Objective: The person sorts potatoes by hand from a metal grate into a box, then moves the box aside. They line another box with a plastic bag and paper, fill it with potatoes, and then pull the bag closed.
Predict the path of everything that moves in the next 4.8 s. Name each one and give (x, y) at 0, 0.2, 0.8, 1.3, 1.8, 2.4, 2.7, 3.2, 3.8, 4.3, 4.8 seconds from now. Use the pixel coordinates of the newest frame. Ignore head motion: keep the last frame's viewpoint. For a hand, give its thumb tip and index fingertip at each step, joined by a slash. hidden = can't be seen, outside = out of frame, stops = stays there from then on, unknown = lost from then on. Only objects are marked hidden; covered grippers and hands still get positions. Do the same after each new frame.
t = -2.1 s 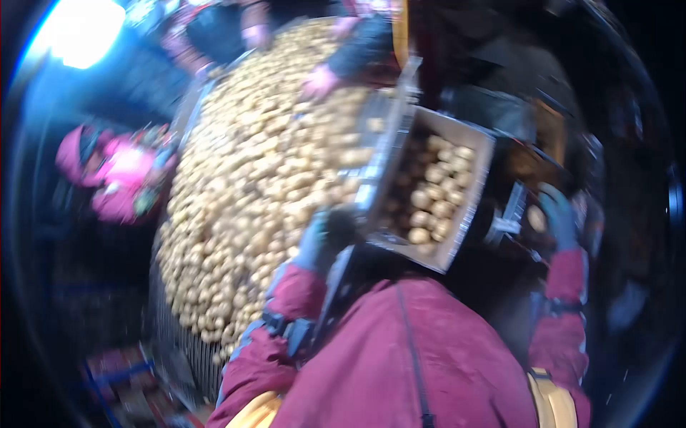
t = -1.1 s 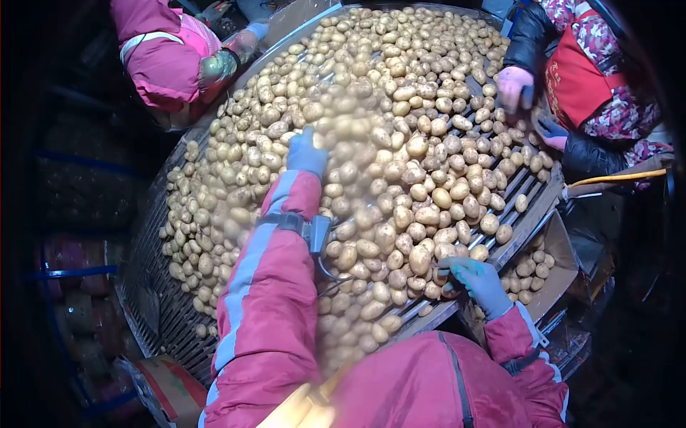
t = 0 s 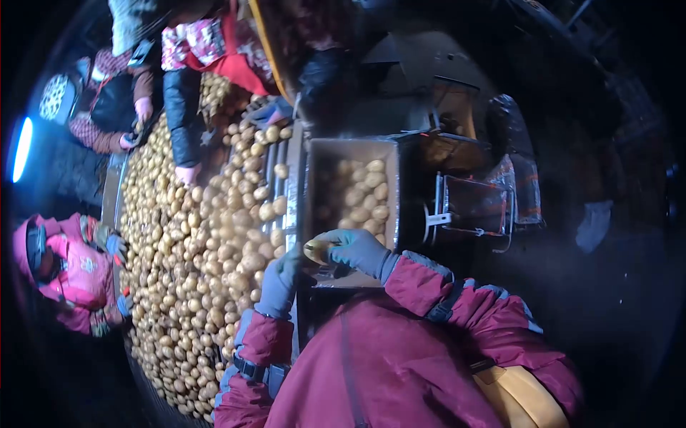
oblong potato with dark blemish: (317, 250) (343, 254) (461, 114) hidden hidden hidden hidden hidden hidden hidden hidden
small yellow potato: hidden hidden hidden hidden hidden hidden hidden hidden hidden (381, 257) (557, 200)
left hand: (296, 247)/(310, 258) (331, 242)/(332, 247) (361, 281)/(361, 278) (305, 329)/(309, 318) (173, 353)/(161, 355) (164, 314)/(161, 318) (179, 319)/(170, 317) (184, 323)/(176, 321) (263, 317)/(249, 299) (257, 273)/(236, 262) (248, 273)/(233, 264)
right hand: (324, 258)/(313, 244) (346, 267)/(334, 248) (435, 143)/(422, 150) (307, 245)/(297, 251) (225, 293)/(232, 298) (213, 302)/(221, 305) (218, 304)/(225, 307) (239, 302)/(245, 307) (242, 309)/(241, 309) (378, 243)/(373, 241) (564, 194)/(562, 188)

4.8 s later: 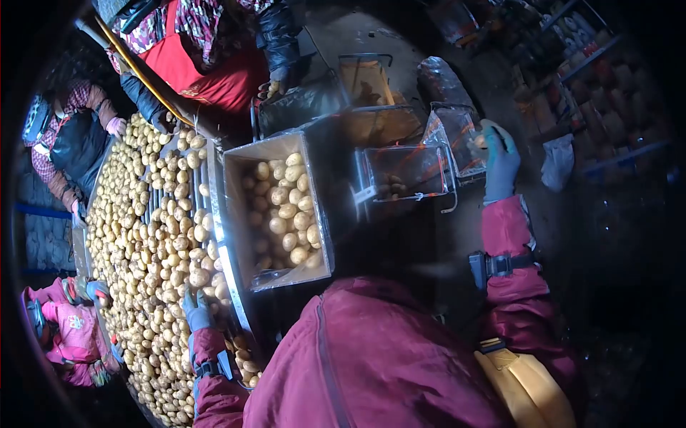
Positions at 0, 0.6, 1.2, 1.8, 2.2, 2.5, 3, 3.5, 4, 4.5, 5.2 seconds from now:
pale oval potato: hidden hidden (198, 350) (202, 348) (214, 356) (211, 358) hidden hidden hidden hidden hidden
smooth oval yellow potato: hidden hidden hidden hidden hidden (189, 281) (186, 340) (204, 345) (200, 343) (234, 318) (218, 300)
left hand: (200, 292)/(186, 287) (177, 302)/(183, 297) (189, 353)/(208, 346) (189, 345)/(203, 340) (196, 354)/(208, 348) (202, 357)/(197, 350) (193, 347)/(178, 337) (178, 368)/(169, 364) (177, 361)/(176, 357) (170, 268)/(164, 260) (156, 279)/(163, 271)
right hand: (487, 130)/(486, 125) (260, 200)/(253, 198) (196, 350)/(198, 342) (207, 359)/(202, 341) (174, 315)/(176, 301) (187, 289)/(188, 275) (177, 331)/(182, 338) (186, 342)/(195, 346) (183, 334)/(193, 343) (218, 312)/(217, 315) (192, 285)/(198, 296)

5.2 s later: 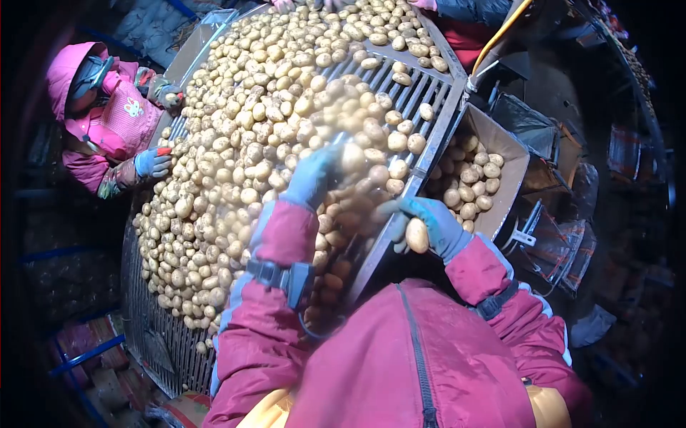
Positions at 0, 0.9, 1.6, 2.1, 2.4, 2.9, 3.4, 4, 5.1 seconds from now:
smooth oval yellow potato: (417, 235) (514, 255) (498, 234) (446, 248) (464, 241) (487, 256) (510, 261) (567, 276) (483, 209)
left hand: (336, 146)/(346, 145) (343, 212)/(341, 200) (450, 223)/(448, 202) (459, 249)/(459, 225) (414, 236)/(417, 218) (437, 239)/(442, 226) (477, 253)/(482, 238) (476, 254)/(480, 241) (304, 253)/(292, 239)
right hand: (402, 198)/(384, 208) (515, 226)/(501, 221) (502, 210)/(488, 208) (448, 225)/(435, 228) (461, 230)/(443, 227) (484, 239)/(468, 239) (513, 251)/(506, 240) (580, 266)/(569, 264) (487, 189)/(471, 196)

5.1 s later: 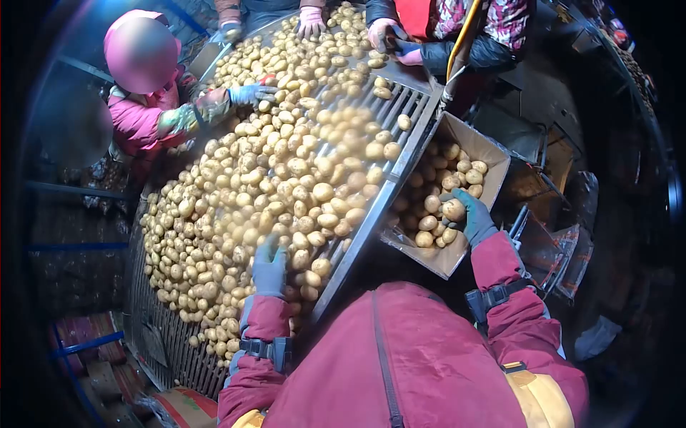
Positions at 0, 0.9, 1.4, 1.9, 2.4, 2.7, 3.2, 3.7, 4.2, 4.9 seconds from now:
left hand: (284, 248)/(275, 236) (298, 250)/(273, 228) (301, 250)/(273, 226) (310, 206)/(282, 184) (236, 215)/(221, 205) (212, 259)/(195, 261) (294, 206)/(280, 190) (250, 195)/(238, 187) (288, 226)/(282, 220) (186, 215)/(174, 219)
right hand: (455, 189)/(442, 198) (510, 150)/(496, 152) (351, 209)/(341, 220) (324, 198)/(324, 205) (376, 154)/(369, 158) (378, 180)/(368, 192) (379, 179)/(370, 190) (379, 178)/(371, 190) (375, 176)/(368, 190) (379, 168)/(376, 188)

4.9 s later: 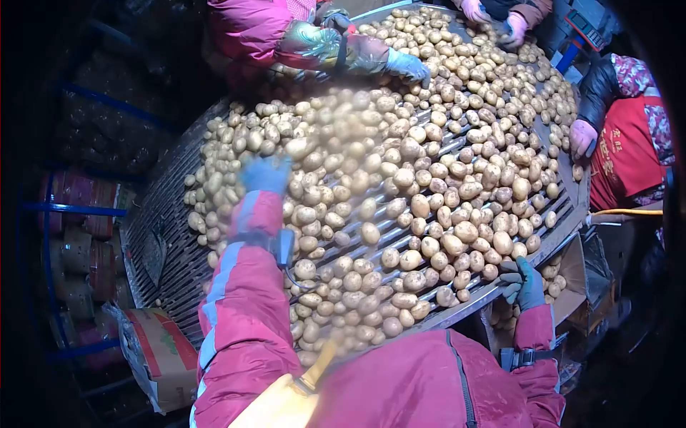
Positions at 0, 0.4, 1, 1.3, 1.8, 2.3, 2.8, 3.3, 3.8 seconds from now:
large speckled potato: hidden hidden hidden (341, 206) (408, 263) (526, 336) (514, 359) (519, 364) (539, 372)
left hand: (290, 162)/(267, 154) (376, 217)/(368, 189) (317, 162)/(300, 144) (339, 212)/(330, 192) (404, 269)/(399, 245) (514, 349)/(523, 327) (518, 371)/(523, 345) (525, 335)/(535, 312) (492, 295)/(509, 268)
right hand: (524, 257)/(506, 267) (522, 257)/(505, 266) (522, 262)/(506, 266) (559, 267)/(548, 261) (585, 285)/(578, 278) (545, 315)/(524, 308) (535, 342)/(515, 341) (538, 348)/(512, 350) (551, 363)/(539, 356)

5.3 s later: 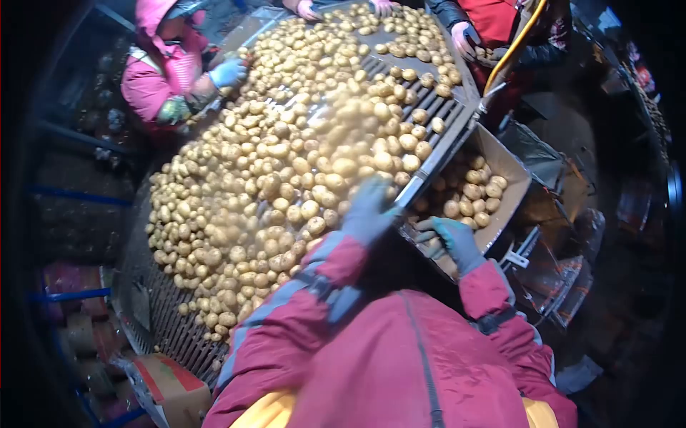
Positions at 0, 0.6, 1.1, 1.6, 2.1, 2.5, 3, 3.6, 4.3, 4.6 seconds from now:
small tan potato: hidden hidden hidden hidden hidden hidden hidden (247, 181) (460, 243) (528, 267)
left hand: (398, 211)/(385, 180) (346, 202)/(328, 169) (350, 191)/(329, 163) (383, 145)/(364, 120) (312, 185)/(290, 161) (255, 149)/(236, 146) (210, 155)/(205, 147) (253, 180)/(250, 165) (456, 265)/(465, 225) (380, 233)/(376, 199)
right hand: (435, 220)/(420, 226) (458, 205)/(451, 204) (462, 192)/(466, 191) (463, 178)/(459, 173) (386, 156)/(389, 142) (379, 167)/(379, 140) (379, 167)/(378, 140) (380, 169)/(384, 142) (464, 237)/(451, 244) (536, 265)/(521, 258)

